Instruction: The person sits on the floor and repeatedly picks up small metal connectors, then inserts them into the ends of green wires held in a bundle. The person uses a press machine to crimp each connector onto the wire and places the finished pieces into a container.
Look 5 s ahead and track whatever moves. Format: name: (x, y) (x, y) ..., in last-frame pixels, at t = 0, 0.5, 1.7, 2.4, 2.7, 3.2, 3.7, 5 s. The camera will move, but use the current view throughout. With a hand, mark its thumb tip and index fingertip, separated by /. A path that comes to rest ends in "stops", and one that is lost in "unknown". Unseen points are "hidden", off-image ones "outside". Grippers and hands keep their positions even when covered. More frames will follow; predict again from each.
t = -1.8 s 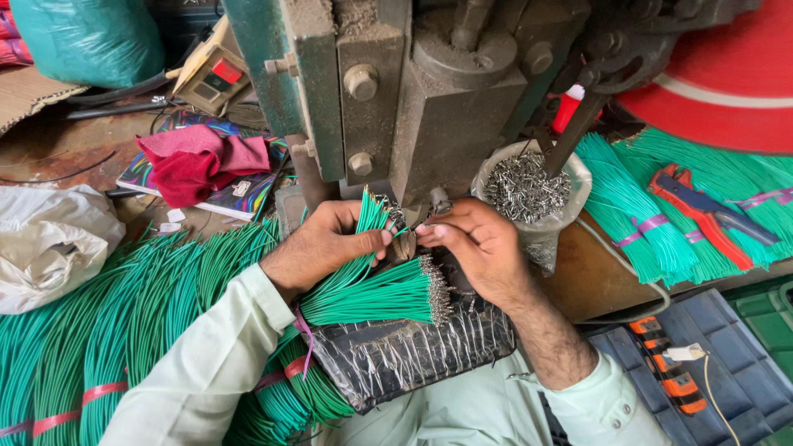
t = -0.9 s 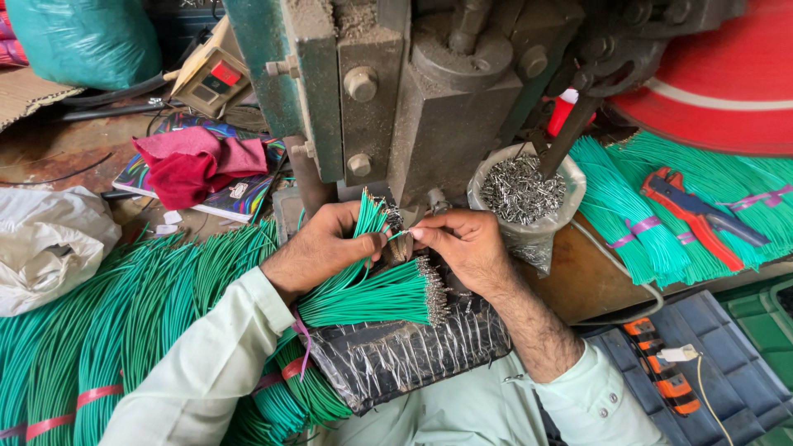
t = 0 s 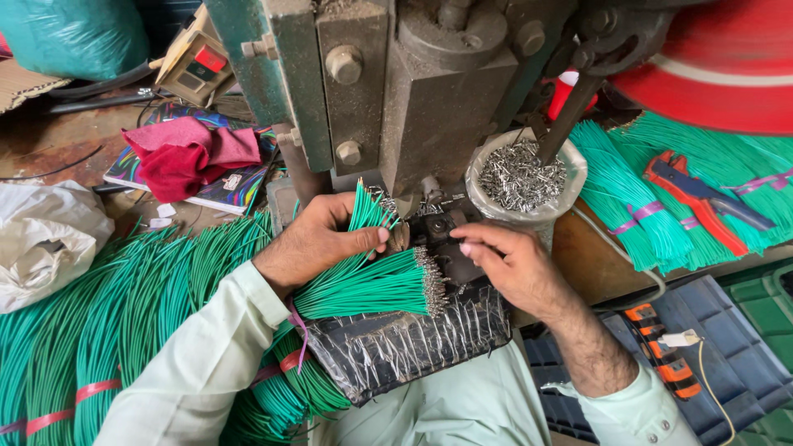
pinch of small metal connectors: hidden hidden hidden hidden hidden (509, 185) (454, 270) hidden
right hand: (467, 250)/(459, 237) (418, 219)/(413, 216) (447, 225)/(439, 219) (415, 223)/(413, 219) (439, 231)/(429, 223) (514, 184)/(507, 181) (459, 275)/(456, 269) (417, 223)/(417, 222)

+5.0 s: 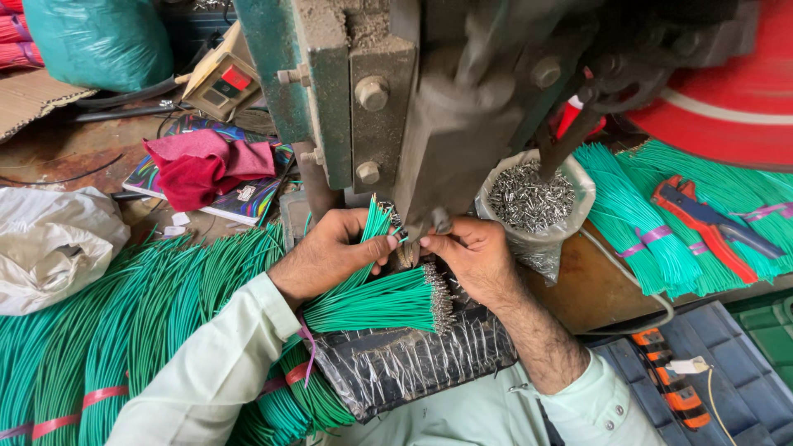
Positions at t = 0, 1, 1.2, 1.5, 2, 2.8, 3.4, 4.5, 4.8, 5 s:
right hand: (426, 240)/(426, 239) (466, 246)/(459, 239) (445, 239)/(440, 224) (425, 238)/(422, 235) (424, 241)/(419, 236) (459, 238)/(453, 233) (423, 241)/(420, 236) (471, 249)/(466, 242) (431, 239)/(426, 234) (425, 241)/(422, 236)

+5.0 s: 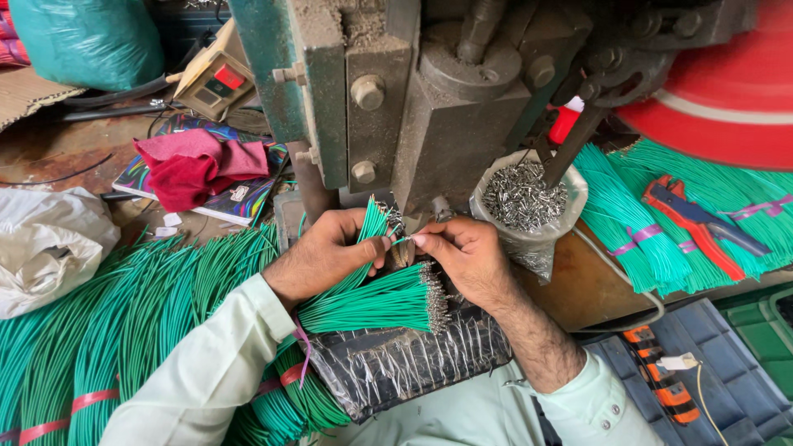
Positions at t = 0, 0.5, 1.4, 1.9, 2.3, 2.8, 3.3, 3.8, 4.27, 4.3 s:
right hand: (421, 240)/(419, 235) (427, 253)/(420, 241) (423, 242)/(421, 237) (440, 260)/(429, 248) (472, 281)/(472, 275) (435, 240)/(429, 222) (421, 246)/(420, 244) (462, 280)/(459, 274) (429, 240)/(422, 235) (428, 240)/(422, 234)

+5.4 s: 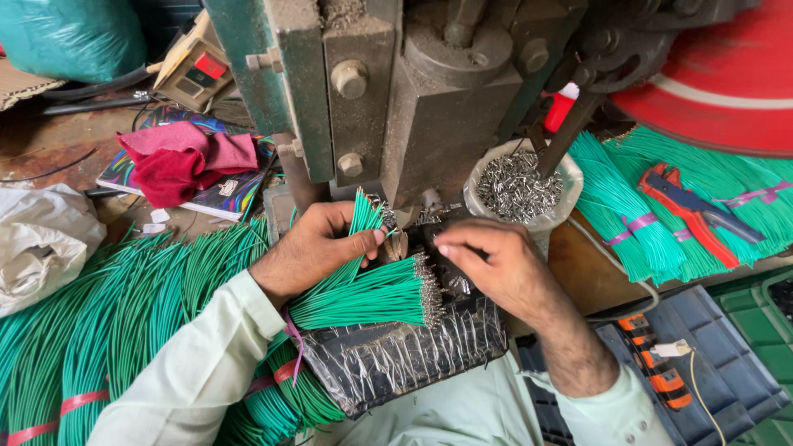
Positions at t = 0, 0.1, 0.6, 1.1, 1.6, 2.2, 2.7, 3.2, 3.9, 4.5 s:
right hand: (449, 250)/(444, 241) (453, 281)/(449, 275) (423, 230)/(416, 224) (414, 231)/(410, 226) (456, 264)/(451, 253) (440, 229)/(435, 220) (413, 232)/(409, 227) (418, 225)/(413, 220) (463, 242)/(448, 236) (413, 234)/(409, 229)

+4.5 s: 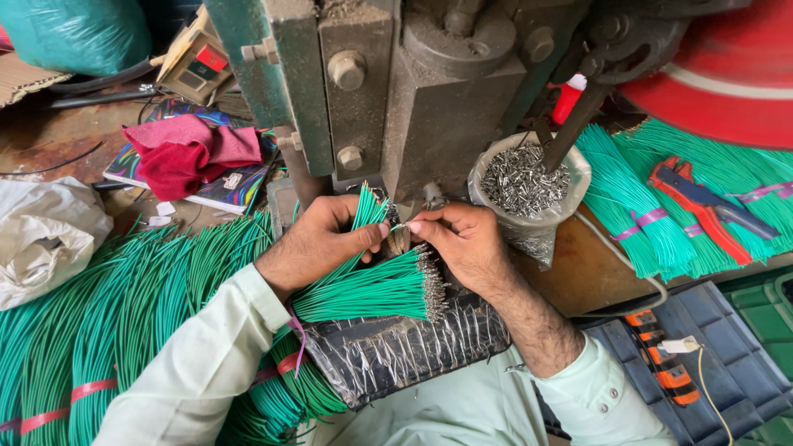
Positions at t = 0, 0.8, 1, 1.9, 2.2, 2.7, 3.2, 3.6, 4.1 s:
pinch of small metal connectors: hidden hidden hidden hidden hidden (525, 204) (476, 258) (460, 275) (460, 275)
left hand: (384, 232)/(383, 240) (386, 236)/(385, 240) (381, 233)/(384, 237) (380, 232)/(382, 240) (379, 232)/(381, 238) (387, 257)/(389, 246) (383, 237)/(384, 230) (384, 246)/(386, 246) (380, 241)/(381, 243)
right hand: (416, 226)/(412, 221) (472, 277)/(470, 274) (445, 234)/(437, 229) (416, 225)/(412, 219) (417, 227)/(411, 221) (525, 204)/(517, 193) (479, 258)/(472, 252) (480, 266)/(477, 261) (427, 227)/(418, 223)

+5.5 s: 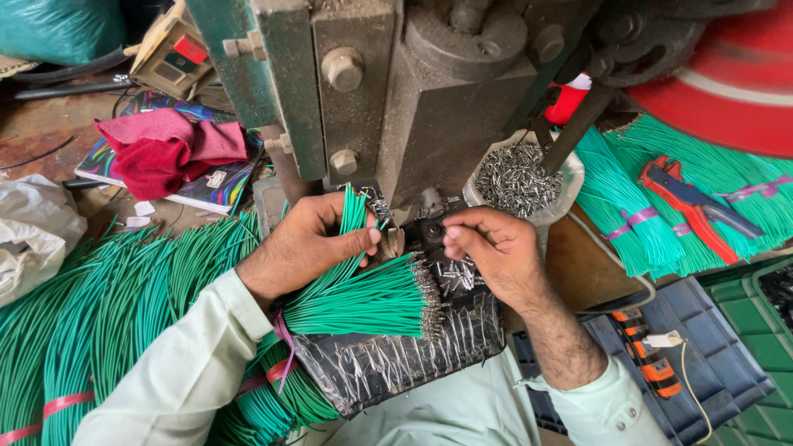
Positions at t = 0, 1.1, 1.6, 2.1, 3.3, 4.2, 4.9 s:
right hand: (454, 231)/(448, 225) (453, 255)/(450, 245) (468, 279)/(474, 272) (457, 271)/(452, 261) (410, 230)/(406, 224) (450, 262)/(451, 248) (413, 227)/(408, 220)

